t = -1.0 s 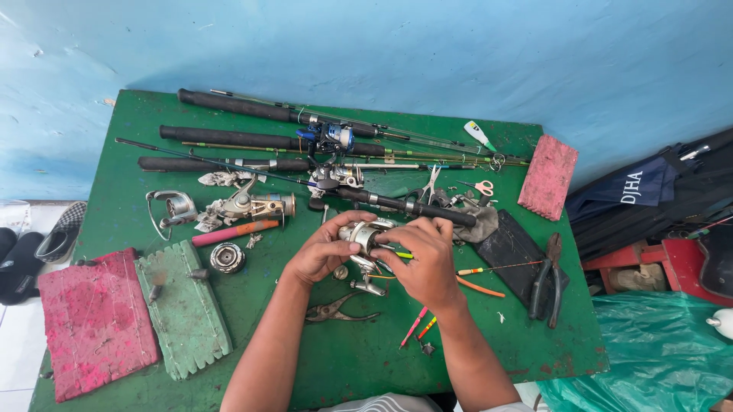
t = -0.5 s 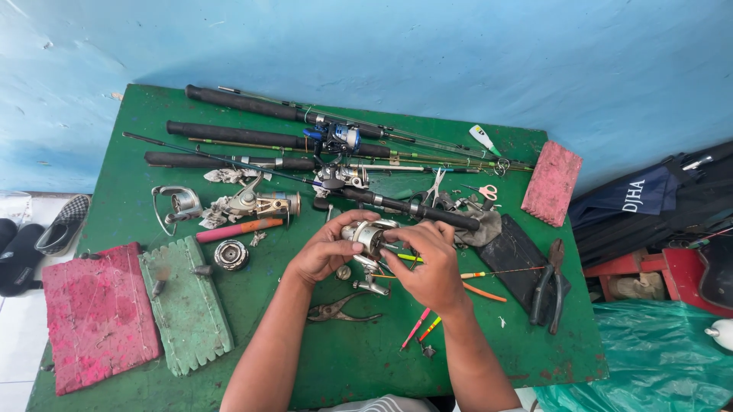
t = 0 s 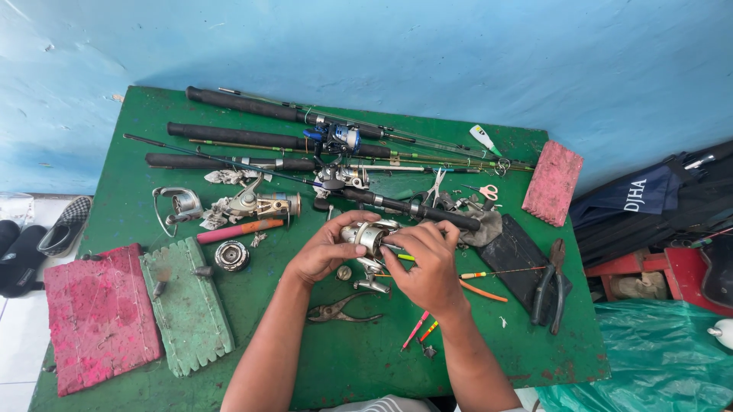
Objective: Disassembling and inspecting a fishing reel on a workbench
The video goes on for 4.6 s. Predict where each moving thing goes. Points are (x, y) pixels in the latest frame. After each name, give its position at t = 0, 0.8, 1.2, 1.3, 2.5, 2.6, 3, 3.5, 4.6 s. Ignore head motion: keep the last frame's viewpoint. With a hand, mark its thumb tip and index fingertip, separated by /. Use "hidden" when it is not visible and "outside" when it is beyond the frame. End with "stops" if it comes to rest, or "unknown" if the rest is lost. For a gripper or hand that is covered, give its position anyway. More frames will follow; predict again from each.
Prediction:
silver spinning fishing reel: (369, 239) (367, 239) (367, 237) (367, 238) (370, 240) (370, 240) (371, 242) (371, 243) (271, 216)
left hand: (364, 251)/(372, 216) (369, 258)/(372, 220) (368, 256)/(371, 217) (368, 256)/(370, 217) (368, 260)/(371, 219) (369, 259)/(372, 220) (371, 261)/(374, 222) (372, 261)/(376, 222) (252, 227)/(258, 182)
right hand: (382, 243)/(385, 242) (381, 240)/(382, 238) (380, 240)/(384, 239) (380, 240)/(383, 239) (386, 246)/(386, 240) (386, 244)/(387, 241) (384, 244)/(387, 245) (383, 243)/(388, 244) (366, 242)/(361, 239)

